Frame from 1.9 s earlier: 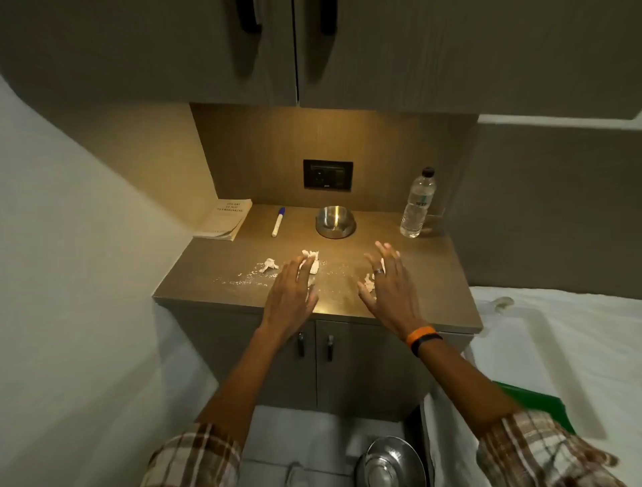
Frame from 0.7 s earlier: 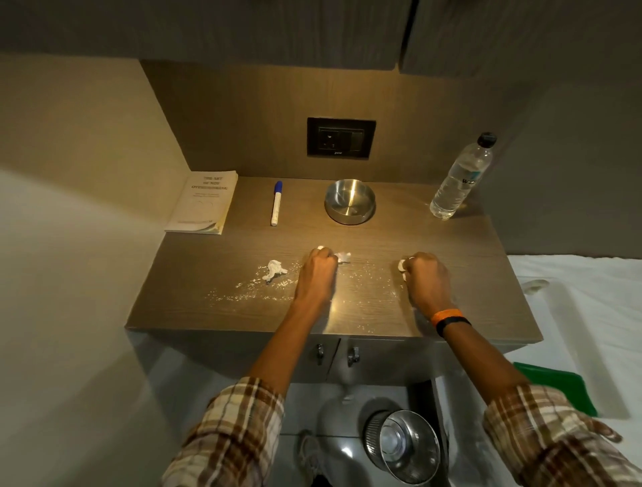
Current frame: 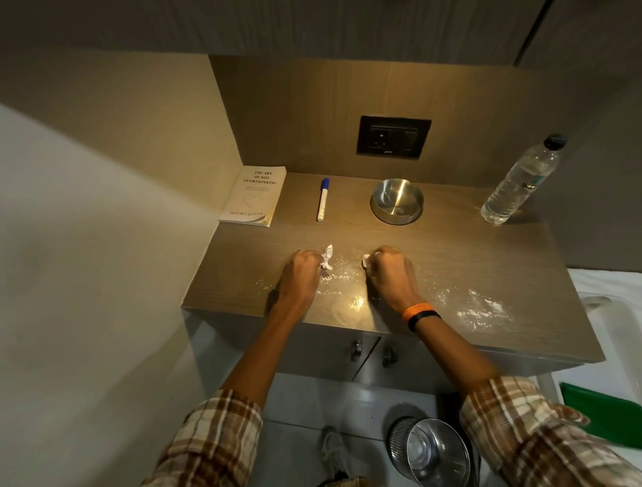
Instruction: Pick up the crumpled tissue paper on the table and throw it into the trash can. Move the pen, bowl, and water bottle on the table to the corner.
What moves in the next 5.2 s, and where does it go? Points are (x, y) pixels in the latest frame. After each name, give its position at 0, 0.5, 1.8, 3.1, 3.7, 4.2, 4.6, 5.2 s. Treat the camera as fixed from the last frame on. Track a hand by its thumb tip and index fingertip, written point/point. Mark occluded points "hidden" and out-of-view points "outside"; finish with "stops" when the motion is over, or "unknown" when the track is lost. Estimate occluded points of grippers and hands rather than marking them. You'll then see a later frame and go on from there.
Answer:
crumpled white tissues: (327, 259) (430, 376) hidden hidden hidden hidden hidden hidden
crumpled white tissues: (366, 262) (450, 381) hidden hidden hidden hidden hidden hidden
white pen with blue cap: (323, 200) (323, 200) (323, 200) (323, 191) (250, 187) (232, 186) (233, 181) (233, 187)
small steel bowl: (396, 202) (396, 202) (396, 202) (394, 199) (281, 189) (264, 182) (262, 178) (258, 178)
left hand: (321, 266)/(324, 260) (419, 386)/(426, 379) (475, 455)/(458, 407) (322, 207)/(318, 204) (246, 199)/(245, 196) (238, 214)/(237, 208) (241, 213)/(237, 201) (367, 227)/(352, 195)
right hand: (376, 266)/(374, 267) (463, 392)/(454, 393) (473, 451)/(493, 412) (384, 219)/(396, 224) (277, 207)/(290, 196) (268, 194)/(275, 193) (268, 195)/(275, 190) (376, 227)/(407, 203)

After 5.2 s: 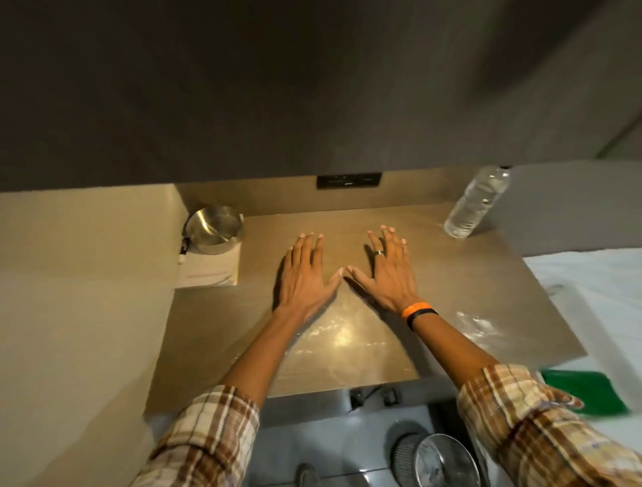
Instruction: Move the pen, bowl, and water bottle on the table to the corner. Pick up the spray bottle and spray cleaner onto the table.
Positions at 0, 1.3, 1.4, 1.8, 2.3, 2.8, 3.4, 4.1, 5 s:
water bottle with black cap: (478, 200) (305, 213) (287, 213) (257, 201) (252, 200) stops
clear spray bottle: (539, 300) (539, 300) (539, 300) (539, 300) (539, 300) (539, 300) (544, 298) (551, 296) (492, 369)
left hand: (347, 268)/(324, 235) (303, 238)/(293, 211) (282, 237)/(273, 213) (248, 222)/(239, 197) (283, 247)/(266, 220) (524, 288)/(499, 254) (545, 288)/(517, 260) (542, 288)/(515, 260) (408, 313)/(372, 278)
right hand: (356, 266)/(380, 234) (307, 231)/(312, 215) (287, 231)/(293, 215) (265, 217)/(267, 206) (297, 238)/(307, 220) (519, 276)/(531, 259) (565, 293)/(579, 278) (568, 289)/(570, 294) (493, 299)/(483, 316)

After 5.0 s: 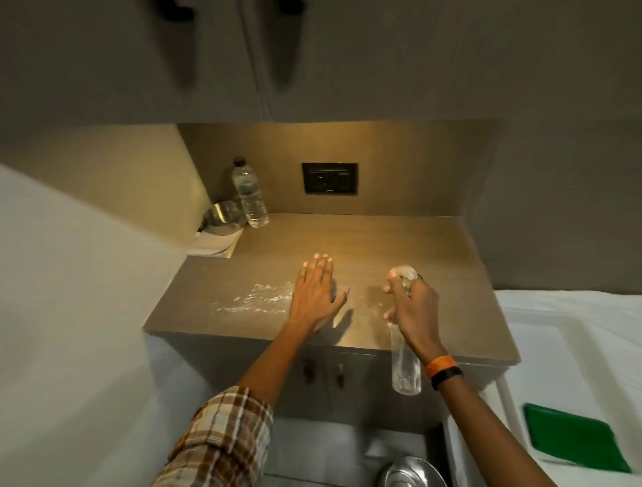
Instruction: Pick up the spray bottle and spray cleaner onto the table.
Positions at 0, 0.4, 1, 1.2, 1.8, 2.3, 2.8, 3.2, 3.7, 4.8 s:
clear spray bottle: (405, 346) (259, 381) (293, 293) (304, 354) (372, 402) (452, 325) (492, 396) (545, 395) (535, 326) (522, 319)
left hand: (338, 287)/(318, 258) (189, 295)/(183, 275) (191, 298)/(188, 276) (191, 297)/(189, 277) (247, 291)/(243, 269) (355, 309)/(348, 277) (400, 285)/(387, 261) (453, 284)/(437, 262) (480, 289)/(462, 264) (595, 362)/(580, 323)
right hand: (388, 272)/(380, 286) (231, 310)/(241, 333) (281, 249)/(283, 269) (283, 292)/(286, 315) (358, 323)/(365, 356) (452, 254)/(447, 281) (465, 323)/(466, 356) (547, 311)/(532, 331) (541, 299)/(541, 298) (566, 360)/(590, 349)

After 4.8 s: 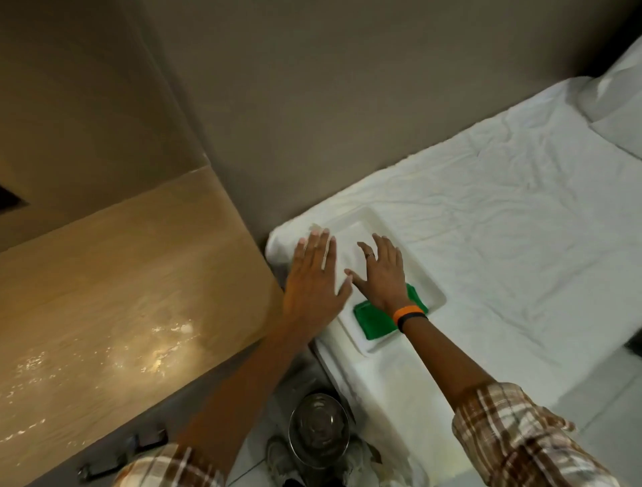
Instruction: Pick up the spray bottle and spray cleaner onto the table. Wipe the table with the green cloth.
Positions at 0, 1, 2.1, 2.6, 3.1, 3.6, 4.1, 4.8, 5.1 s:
green cloth: (381, 316) (392, 300) (218, 298) (176, 217) (192, 299) (116, 313) (115, 277) (71, 390) (27, 408)
left hand: (357, 276)/(338, 240) (375, 304)/(373, 284) (85, 293)/(65, 267) (82, 280)/(60, 254) (80, 281)/(61, 256) (79, 280)/(67, 257) (26, 296)/(15, 271) (17, 298)/(10, 272) outside
right hand: (352, 271)/(367, 247) (404, 286)/(403, 277) (204, 297)/(240, 265) (158, 217)/(174, 188) (185, 301)/(192, 265) (88, 318)/(108, 278) (100, 277)/(118, 242) (35, 400)/(60, 352) (16, 372)/(43, 323)

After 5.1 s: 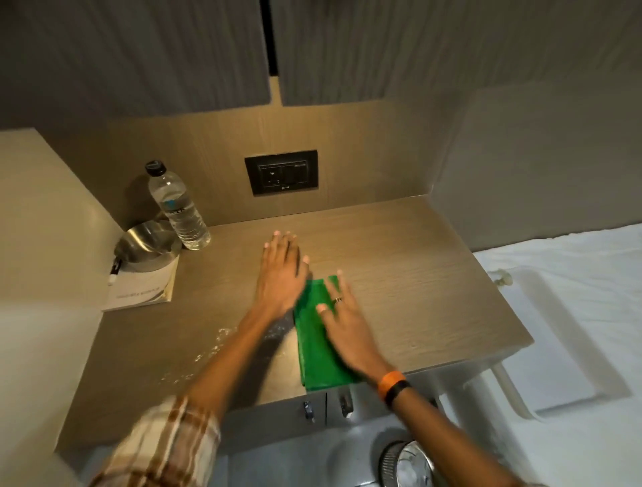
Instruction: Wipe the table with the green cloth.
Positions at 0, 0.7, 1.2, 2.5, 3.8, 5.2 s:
green cloth: (324, 334) (274, 244) (294, 321) (240, 260) (168, 374) (127, 437)
left hand: (302, 256)/(291, 238) (296, 237)/(271, 224) (319, 317)/(297, 286) (131, 334)/(129, 310) (139, 330)/(128, 306) (122, 402)/(76, 399)
right hand: (323, 304)/(331, 276) (372, 296)/(385, 270) (373, 297)/(384, 272) (235, 261)/(245, 238) (162, 372)/(186, 336) (238, 355)/(246, 339)

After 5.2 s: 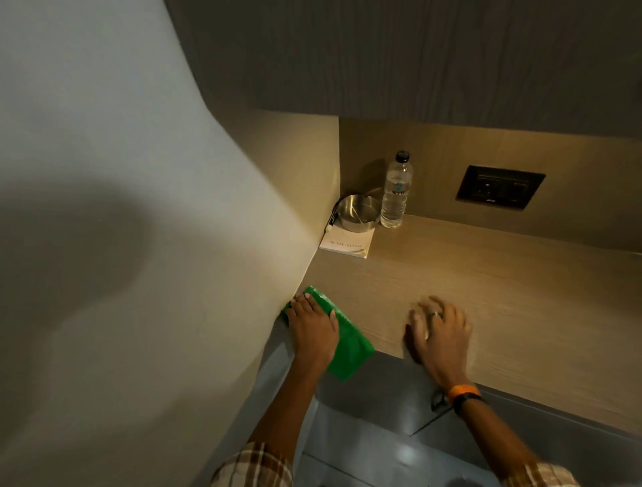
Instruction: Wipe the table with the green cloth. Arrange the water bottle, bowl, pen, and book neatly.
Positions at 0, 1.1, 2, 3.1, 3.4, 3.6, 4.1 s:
green cloth: (334, 333) (516, 425) outside outside hidden hidden hidden
left hand: (329, 311)/(302, 295) (480, 404)/(467, 392) outside outside (603, 319)/(565, 270) (473, 272)/(448, 234) (387, 203)/(377, 187)
right hand: (417, 320)/(424, 311) (565, 438)/(559, 437) outside outside (619, 324)/outside (499, 270)/(526, 237) (407, 204)/(411, 203)

